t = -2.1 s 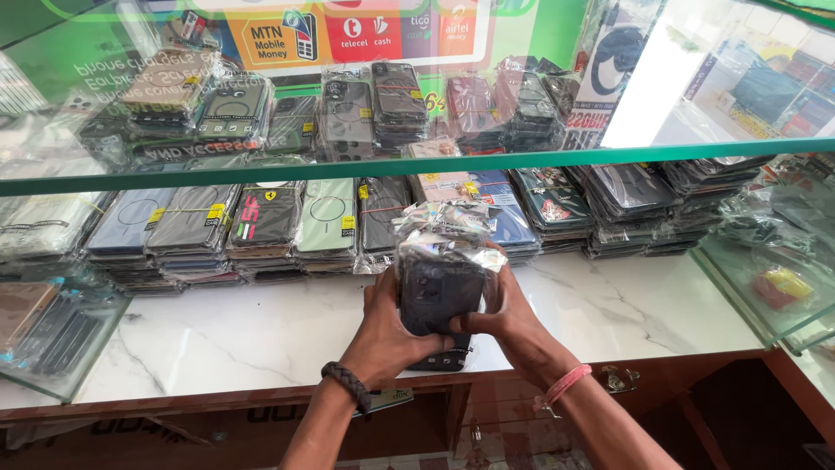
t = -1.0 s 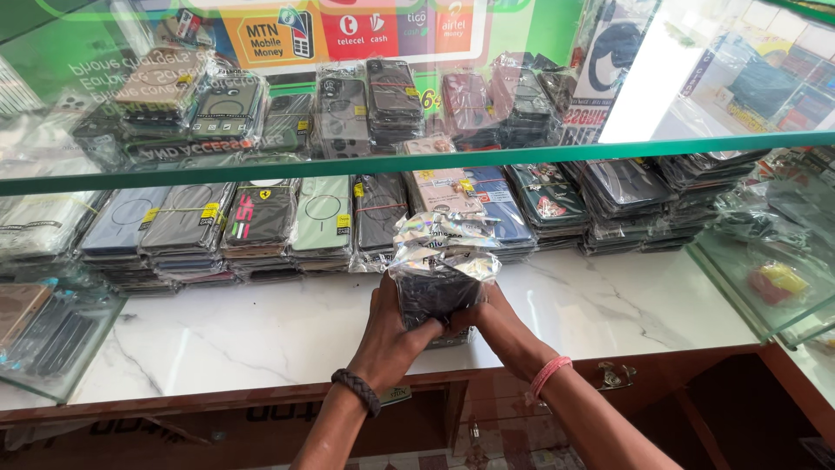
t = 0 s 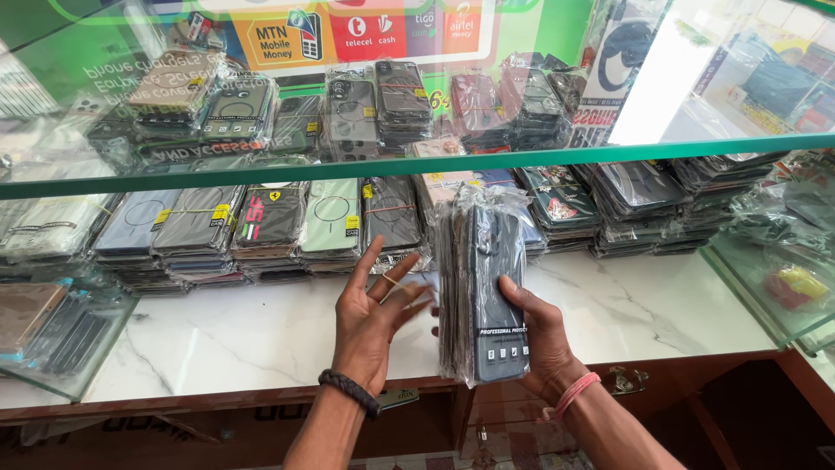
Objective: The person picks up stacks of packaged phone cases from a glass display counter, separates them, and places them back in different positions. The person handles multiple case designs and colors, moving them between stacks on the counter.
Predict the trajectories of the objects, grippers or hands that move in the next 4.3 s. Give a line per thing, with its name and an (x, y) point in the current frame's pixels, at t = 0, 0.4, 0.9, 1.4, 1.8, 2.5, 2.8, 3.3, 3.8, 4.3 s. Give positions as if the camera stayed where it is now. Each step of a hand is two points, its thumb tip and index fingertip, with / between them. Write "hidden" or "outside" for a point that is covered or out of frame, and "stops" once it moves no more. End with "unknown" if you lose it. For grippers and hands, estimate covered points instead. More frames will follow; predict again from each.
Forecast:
stack of black packaged phone cases: (483, 292) (477, 297) (470, 350) (459, 383) (468, 301) (452, 298) (456, 299) (432, 280) (441, 277) (454, 288)
yellow rubber band: (390, 279) (418, 297) (392, 306) (405, 347) (440, 255) (460, 279) (457, 291) (460, 290) (450, 307) (456, 314)
left hand: (413, 290)/(380, 240) (420, 304)/(408, 260) (415, 314)/(363, 217) (404, 298)/(407, 217) (446, 270)/(430, 226) (450, 302)/(444, 283) (418, 290)/(415, 290) (422, 315)/(418, 280) (434, 320)/(402, 245) (441, 325)/(419, 258)
right hand: (509, 278)/(463, 286) (506, 271)/(454, 291) (475, 331)/(477, 353) (469, 390)/(471, 332) (459, 321)/(463, 235) (450, 319)/(478, 279) (457, 328)/(487, 289) (436, 323)/(455, 261) (452, 334)/(437, 275) (514, 266)/(481, 257)

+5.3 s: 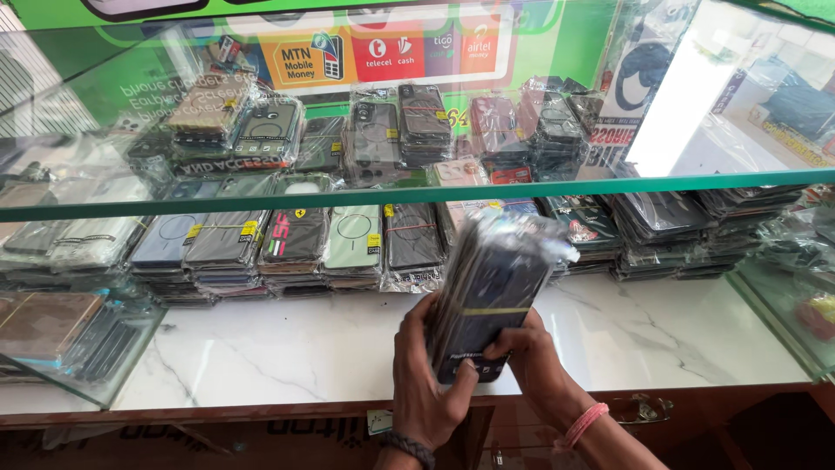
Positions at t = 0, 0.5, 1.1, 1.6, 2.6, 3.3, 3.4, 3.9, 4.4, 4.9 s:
stack of black packaged phone cases: (493, 298) (369, 201) (285, 93) (310, 105) (318, 109) (311, 115) stops
yellow rubber band: (491, 311) (380, 177) hidden hidden hidden hidden hidden hidden hidden hidden
left hand: (467, 361)/(433, 296) (341, 261)/(333, 250) (269, 92)/(275, 109) (322, 123)/(292, 90) (348, 141)/(317, 90) (487, 199)/(462, 164) (480, 205)/(461, 169) (265, 230)/(238, 212) (187, 248)/(205, 280) (160, 239)/(199, 260)
right hand: (501, 343)/(486, 314) (476, 288)/(457, 292) (481, 293)/(473, 307) (487, 306)/(477, 316) (486, 306)/(476, 315) (492, 299)/(479, 310) (491, 299)/(479, 312) (455, 243)/(489, 190) (346, 287)/(349, 203) (237, 317)/(205, 224)

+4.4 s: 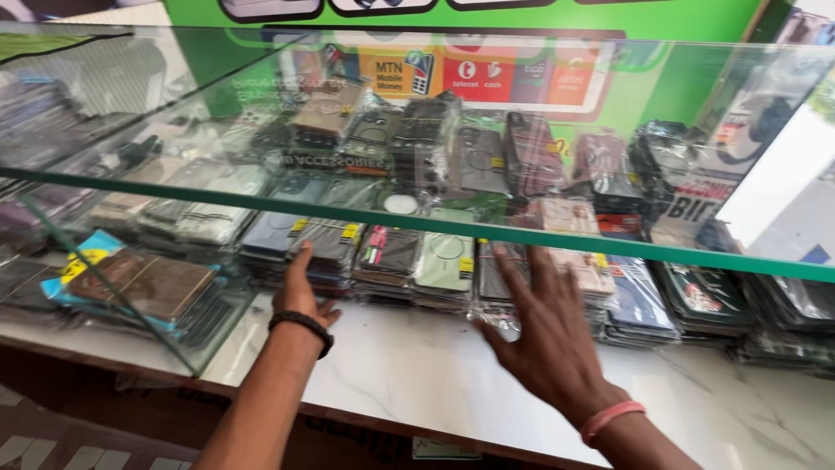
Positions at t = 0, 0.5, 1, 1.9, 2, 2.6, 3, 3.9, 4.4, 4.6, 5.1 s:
bundle of grey ring phone cases: (329, 235) (333, 232) (344, 234) (323, 268) (325, 271) (321, 273) (323, 266) (306, 287) (307, 279) (313, 267) (327, 245)
light blue ring phone case pack: (277, 226) (277, 226) (277, 226) (277, 226) (277, 226) (277, 226) (277, 226) (277, 226) (277, 226) (264, 244) (262, 251)
left hand: (307, 246)/(309, 277) (292, 235)/(314, 259) (310, 232)/(325, 263) (296, 281)/(301, 296) (298, 282)/(303, 298) (279, 290)/(297, 290) (282, 278)/(298, 283) (267, 272)/(291, 294) (242, 252)/(275, 266) (241, 266)/(259, 290) (259, 261)/(255, 285)
right hand: (477, 323)/(498, 239) (355, 328)/(346, 232) (367, 331)/(362, 235) (376, 330)/(382, 233) (376, 329)/(381, 233) (379, 330)/(385, 237) (382, 328)/(391, 236) (385, 325)/(393, 239) (292, 394)/(242, 347) (309, 366)/(264, 322) (336, 337)/(294, 281)

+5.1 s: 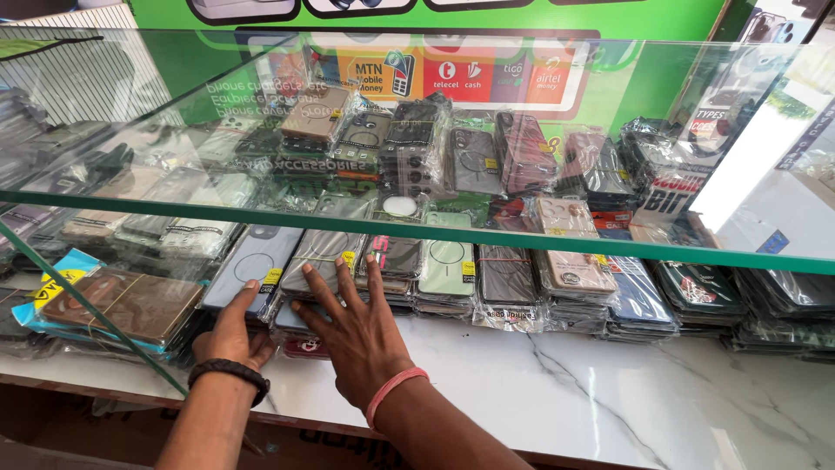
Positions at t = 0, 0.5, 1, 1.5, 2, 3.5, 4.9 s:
bundle of grey ring phone cases: (322, 258) (323, 255) (337, 232) (332, 236) stops
light blue ring phone case pack: (253, 268) (249, 268) (214, 300) (195, 347) (268, 397) (643, 407) (637, 317)
left hand: (254, 281)/(251, 305) (250, 274)/(248, 294) (202, 305)/(214, 304) (195, 357)/(212, 364) (298, 405)/(296, 403) (651, 390)/(572, 314) (627, 291)/(602, 289)
right hand: (341, 354)/(294, 300) (343, 383)/(291, 344) (344, 368)/(307, 323) (330, 367)/(305, 321) (275, 399)/(275, 398) (658, 394)/(607, 353) (714, 316)/(668, 315)

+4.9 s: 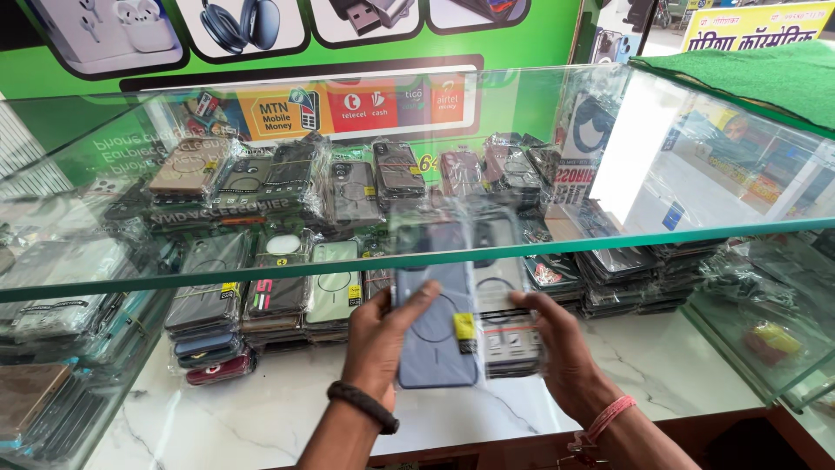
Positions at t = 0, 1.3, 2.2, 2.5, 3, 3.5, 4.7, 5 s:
light blue ring phone case pack: (434, 311) (398, 336) (372, 351) (318, 341) hidden hidden hidden hidden
stack of clear navy-edged phone cases: (506, 303) (500, 333) stops
smoky phone cases with round camera cutout: hidden hidden (429, 336) (424, 338) (398, 347) (403, 346) (413, 332) (415, 331)
yellow rubber band: hidden hidden (424, 319) (419, 311) (391, 323) (402, 355) (416, 337) (419, 339)
left hand: (433, 290)/(430, 291) (379, 307)/(390, 294) (351, 329)/(367, 338) (294, 323)/(302, 334) (378, 337)/(341, 297) (386, 374)/(383, 367) (408, 379)/(399, 361) (417, 389)/(399, 360)
right hand: (522, 298)/(503, 302) (420, 305)/(399, 312) (442, 304)/(413, 322) (445, 305)/(426, 319) (419, 315)/(398, 328) (414, 306)/(400, 327) (423, 289)/(408, 314) (424, 291)/(412, 312)

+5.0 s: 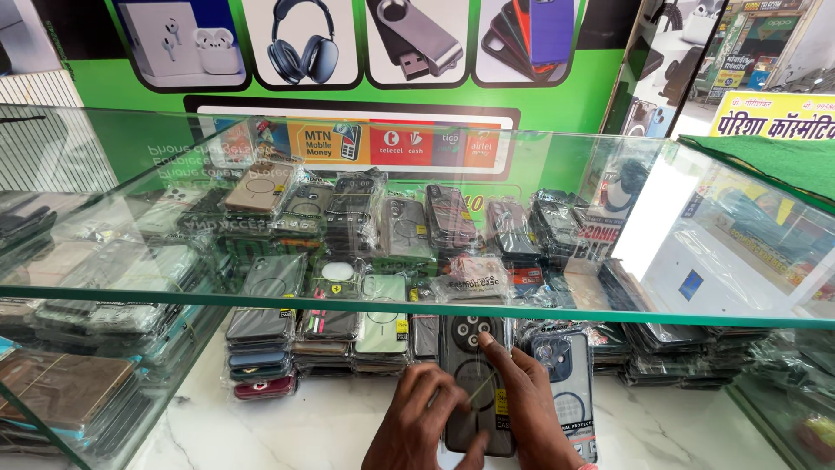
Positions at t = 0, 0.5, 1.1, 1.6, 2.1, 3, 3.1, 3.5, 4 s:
smoky phone cases with round camera cutout: (476, 379) (475, 371) (474, 372) (474, 371) (477, 369) (473, 363) (474, 359) (496, 312) (478, 367)
yellow rubber band: (480, 388) (481, 399) (481, 399) (481, 397) (487, 402) (481, 409) (480, 409) (477, 412) hidden
left hand: (476, 440)/(459, 407) (490, 454)/(459, 433) (489, 455)/(460, 430) (490, 449)/(460, 428) (475, 425)/(464, 423) (477, 431)/(462, 436) (481, 435)/(458, 443) (478, 431)/(447, 448) (409, 382)/(419, 385)
right hand: (489, 339)/(472, 358) (487, 330)/(473, 358) (485, 331)/(472, 358) (485, 327)/(478, 358) (489, 333)/(476, 349) (488, 331)/(476, 343) (491, 327)/(477, 337) (520, 291)/(495, 315) (493, 335)/(485, 349)

